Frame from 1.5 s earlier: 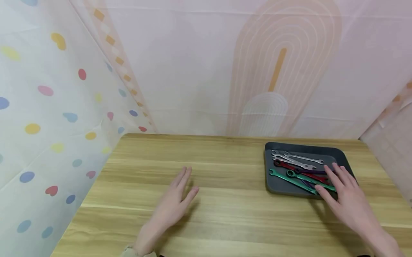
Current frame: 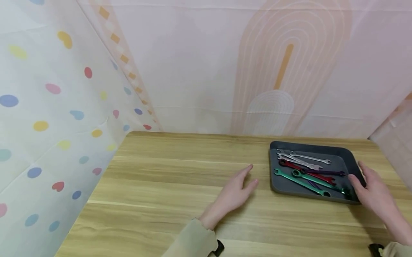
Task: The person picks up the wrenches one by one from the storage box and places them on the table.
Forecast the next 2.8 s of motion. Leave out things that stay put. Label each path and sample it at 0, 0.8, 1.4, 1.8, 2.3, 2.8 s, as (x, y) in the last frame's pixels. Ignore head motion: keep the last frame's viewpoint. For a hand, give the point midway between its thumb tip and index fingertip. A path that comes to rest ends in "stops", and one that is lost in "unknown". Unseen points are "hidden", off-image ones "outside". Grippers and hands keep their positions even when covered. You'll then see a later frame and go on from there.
left hand: (245, 171) (265, 169) (263, 170) stops
right hand: (345, 164) (352, 171) (351, 173) (349, 172) (345, 172) (342, 173)

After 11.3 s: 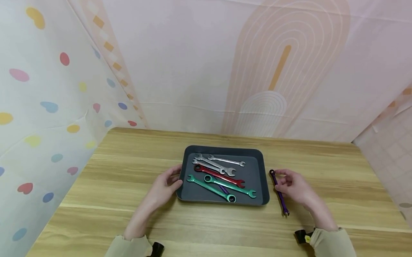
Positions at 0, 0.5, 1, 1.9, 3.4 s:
right hand: (265, 179) (265, 177) (267, 177) (268, 176) (238, 171)

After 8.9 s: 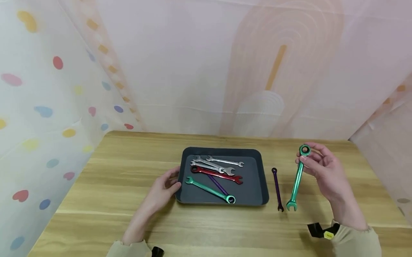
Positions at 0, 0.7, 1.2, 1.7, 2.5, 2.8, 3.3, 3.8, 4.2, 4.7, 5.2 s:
green wrench: (299, 177) (295, 188) (293, 189) (292, 192) (289, 195) stops
right hand: (291, 153) (281, 162) (276, 164) (277, 167) (274, 170) (273, 171) (273, 171) (273, 171) (273, 171) (273, 170) (273, 164)

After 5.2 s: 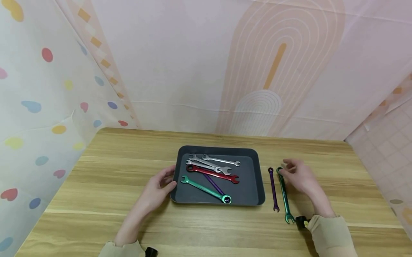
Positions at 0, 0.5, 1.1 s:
right hand: (270, 164) (259, 156) (234, 170)

